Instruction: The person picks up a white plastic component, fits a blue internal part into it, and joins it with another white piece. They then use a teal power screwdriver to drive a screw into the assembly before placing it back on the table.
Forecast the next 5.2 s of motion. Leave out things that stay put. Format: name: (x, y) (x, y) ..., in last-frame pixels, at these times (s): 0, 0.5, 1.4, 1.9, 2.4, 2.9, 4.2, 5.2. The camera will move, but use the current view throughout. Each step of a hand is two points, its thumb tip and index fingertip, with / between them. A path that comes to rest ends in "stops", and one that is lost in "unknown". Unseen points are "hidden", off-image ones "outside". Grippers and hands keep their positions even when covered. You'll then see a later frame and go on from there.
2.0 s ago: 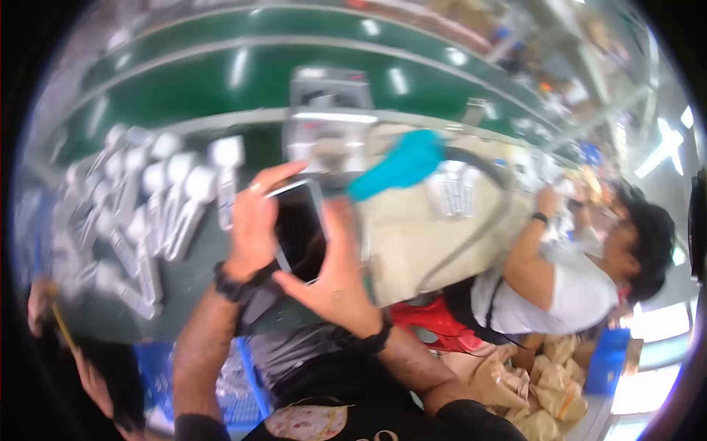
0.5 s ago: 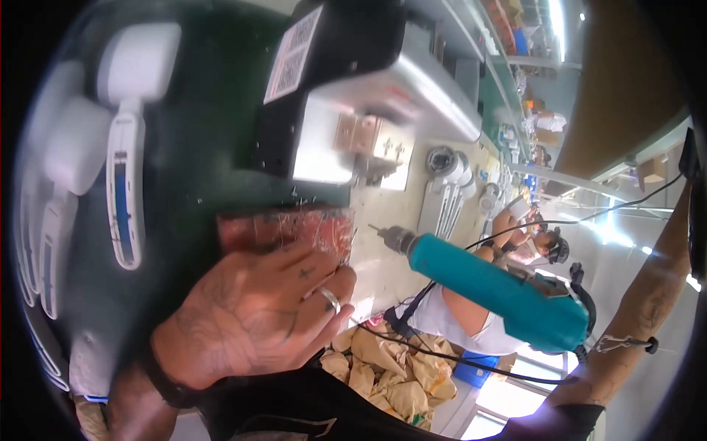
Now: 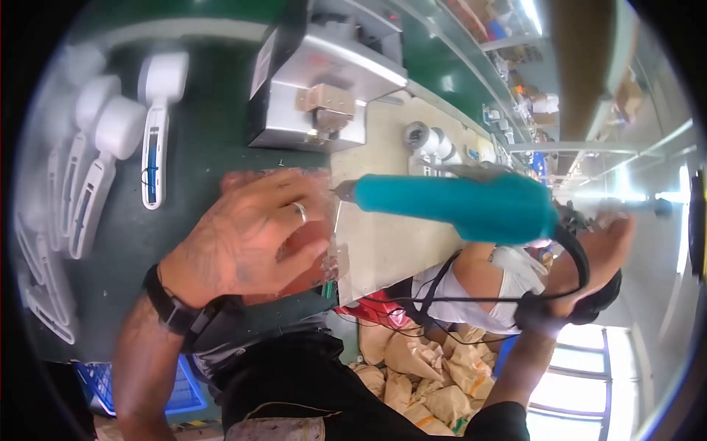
teal power screwdriver: (453, 204) (453, 204) (526, 314) (482, 299) (469, 289) (505, 294) (502, 156) (518, 211)
white handheld fan: (418, 152) (418, 152) (418, 152) (418, 152) (427, 194) (434, 214) (413, 229) (417, 222)
left hand: (316, 244)/(312, 224) (315, 216)/(313, 209) (427, 295)/(412, 300) (428, 232)/(413, 220) (439, 213)/(412, 202) (407, 229)/(406, 210) (399, 243)/(412, 205) (402, 233)/(411, 201)
right hand: (626, 229)/(628, 202) (395, 283)/(404, 242) (508, 310)/(514, 288) (460, 303)/(457, 274) (434, 295)/(442, 258) (486, 302)/(478, 259) (477, 144)/(458, 139) (492, 201)/(473, 188)

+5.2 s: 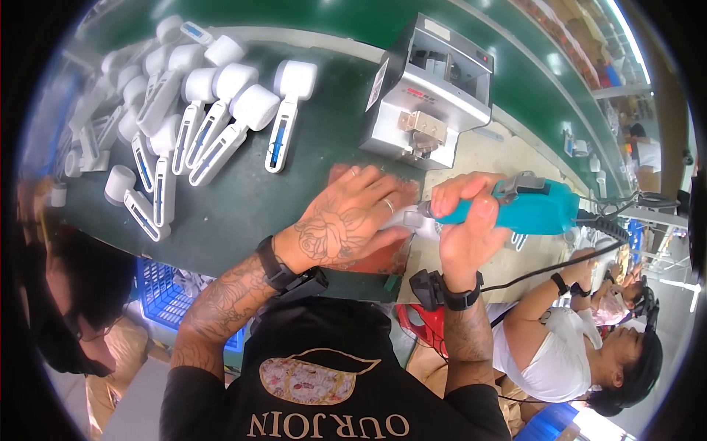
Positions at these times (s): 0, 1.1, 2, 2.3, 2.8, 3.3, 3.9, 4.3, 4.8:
teal power screwdriver: (510, 209) (524, 231) (499, 232) (527, 283) (504, 284) (477, 328) (503, 289) (489, 291) (482, 303)
white handheld fan: (411, 222) (415, 221) (405, 214) (397, 269) (90, 191) (88, 182) stops
left hand: (398, 234)/(406, 201) (394, 225)/(411, 191) (394, 227)/(407, 192) (378, 261)/(394, 236) (102, 196)/(91, 196) (409, 373)/(441, 355) (458, 340)/(480, 325) (442, 343)/(468, 331) (426, 353)/(445, 339)
right hand: (485, 200)/(467, 187) (502, 217)/(478, 190) (469, 225)/(458, 209) (544, 294)/(515, 251) (506, 290)/(486, 250) (434, 310)/(450, 303) (453, 289)/(470, 278) (436, 295)/(456, 280) (420, 299)/(445, 288)

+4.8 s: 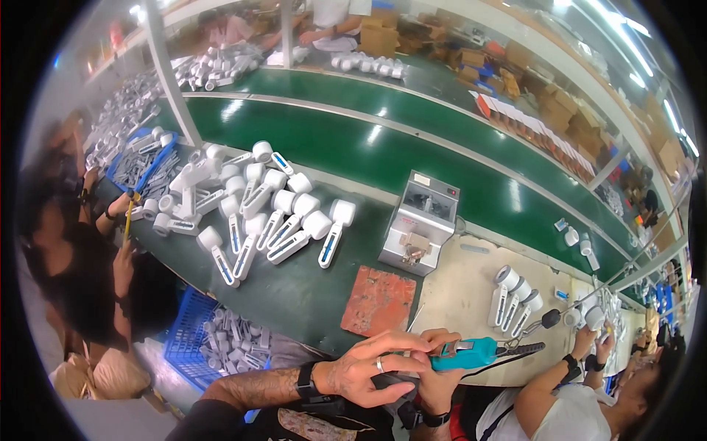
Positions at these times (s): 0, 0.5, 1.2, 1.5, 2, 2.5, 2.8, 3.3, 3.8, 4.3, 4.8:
teal power screwdriver: (462, 355) (467, 359) (477, 350) (500, 351) (504, 369) (495, 336) (476, 325) (488, 318) (486, 281) (474, 252) (455, 225)
white handheld fan: (503, 291) (503, 291) (503, 291) (503, 291) (509, 296) (471, 310) (425, 307) (415, 314) (413, 314) (415, 312) (402, 307)
left hand: (409, 384)/(422, 368) (416, 383)/(429, 369) (437, 342)/(449, 328) (469, 316)/(468, 306) (511, 303)/(499, 290) (457, 322)/(455, 305) (409, 323)/(414, 300) (405, 321)/(409, 303) (401, 319)/(408, 294) stops
right hand: (410, 352)/(430, 344) (418, 354)/(437, 347) (440, 347)/(456, 335) (487, 354)/(493, 331) (490, 370)/(495, 349) (484, 339)/(484, 319) (463, 329)/(460, 310) (489, 321)/(468, 308) (477, 280)/(460, 263) (461, 244)/(446, 239) (437, 221)/(429, 224)

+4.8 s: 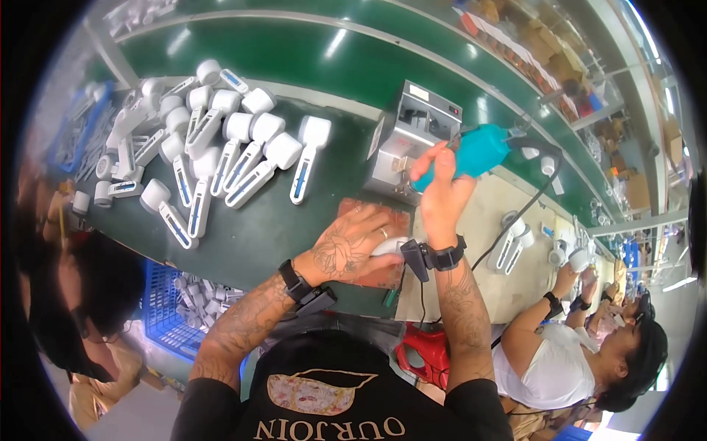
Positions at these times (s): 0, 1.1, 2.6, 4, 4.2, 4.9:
teal power screwdriver: (466, 157) (471, 220) (472, 247) (489, 293) (493, 298) (512, 325)
white handheld fan: (395, 248) (400, 248) (396, 250) (117, 211) (129, 200) (129, 200)
left hand: (397, 259)/(400, 233) (396, 258)/(397, 234) (389, 256)/(399, 234) (141, 207)/(121, 203) (222, 165)/(202, 144) (508, 243)/(496, 229)
right hand: (446, 149)/(431, 151) (447, 217)/(435, 214) (452, 245)/(439, 232) (500, 300)/(471, 269) (497, 308)/(472, 274) (498, 332)/(487, 299)

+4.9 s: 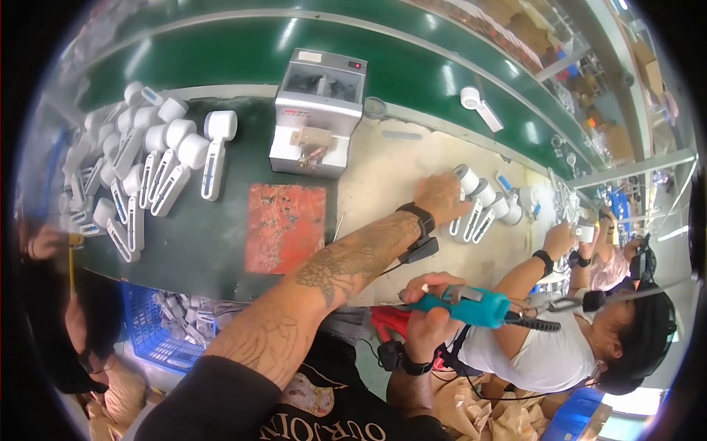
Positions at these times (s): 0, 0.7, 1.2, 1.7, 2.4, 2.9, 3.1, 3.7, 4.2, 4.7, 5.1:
teal power screwdriver: (464, 305) (418, 249) (414, 229) (407, 225) (407, 228) (410, 223) (407, 219) (409, 221) (408, 218) (414, 111) (387, 107)
white handheld fan: (462, 195) (318, 238) (303, 242) (302, 244) (297, 247) (299, 248) (296, 246) (300, 248) (302, 247) (305, 223) (301, 224)
left hand: (467, 205)/(452, 191) (313, 249)/(320, 228) (314, 252)/(315, 227) (310, 252)/(301, 240) (313, 253)/(297, 240) (319, 254)/(305, 237) (315, 254)/(309, 230) (315, 253)/(313, 231) (314, 253)/(310, 234) (311, 232)/(315, 205) (314, 236)/(319, 207)
right hand: (441, 318)/(432, 274) (374, 259)/(367, 224) (372, 244)/(349, 193) (357, 239)/(343, 193) (346, 242)/(335, 192) (367, 230)/(345, 183) (361, 232)/(338, 183) (356, 237)/(337, 184) (355, 235)/(335, 184) (358, 97)/(343, 97) (324, 103)/(320, 109)

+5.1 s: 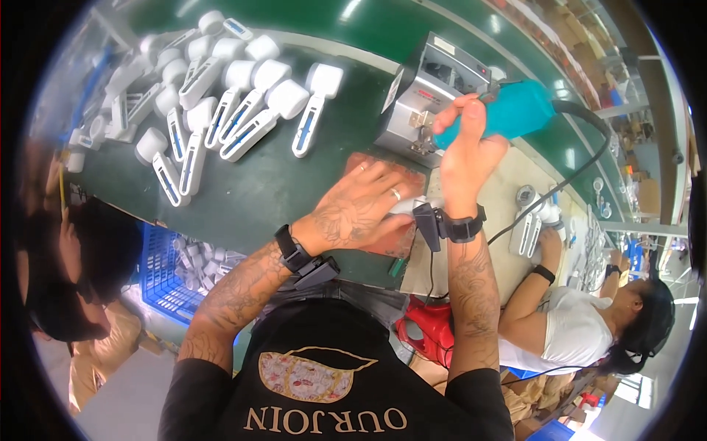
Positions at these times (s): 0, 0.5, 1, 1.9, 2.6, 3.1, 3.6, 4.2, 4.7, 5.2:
teal power screwdriver: (497, 116) (512, 183) (500, 179) (491, 210) (415, 138) stops
white handheld fan: (413, 206) (420, 210) (416, 209) (417, 195) (279, 168) (273, 184) (298, 170) stops
thin green-handled screwdriver: (398, 263) (398, 263) (398, 263) (398, 263) (408, 245) (423, 293) (352, 243) (348, 242) (329, 228) (370, 238)
left hand: (404, 218)/(416, 191) (400, 216)/(415, 182) (398, 215)/(414, 183) (397, 207)/(407, 177) (281, 185)/(282, 161) (286, 209)/(275, 179) (300, 202)/(287, 170) (307, 200)/(291, 170) (302, 198)/(288, 169) (309, 201)/(291, 171)
right hand: (472, 100)/(455, 101) (493, 170)/(471, 154) (475, 167)/(458, 168) (483, 213)/(505, 196) (382, 264)/(410, 239) (426, 305)/(427, 294) (354, 259)/(356, 234) (354, 260)/(354, 235) (342, 258)/(338, 230) (376, 262)/(378, 232)

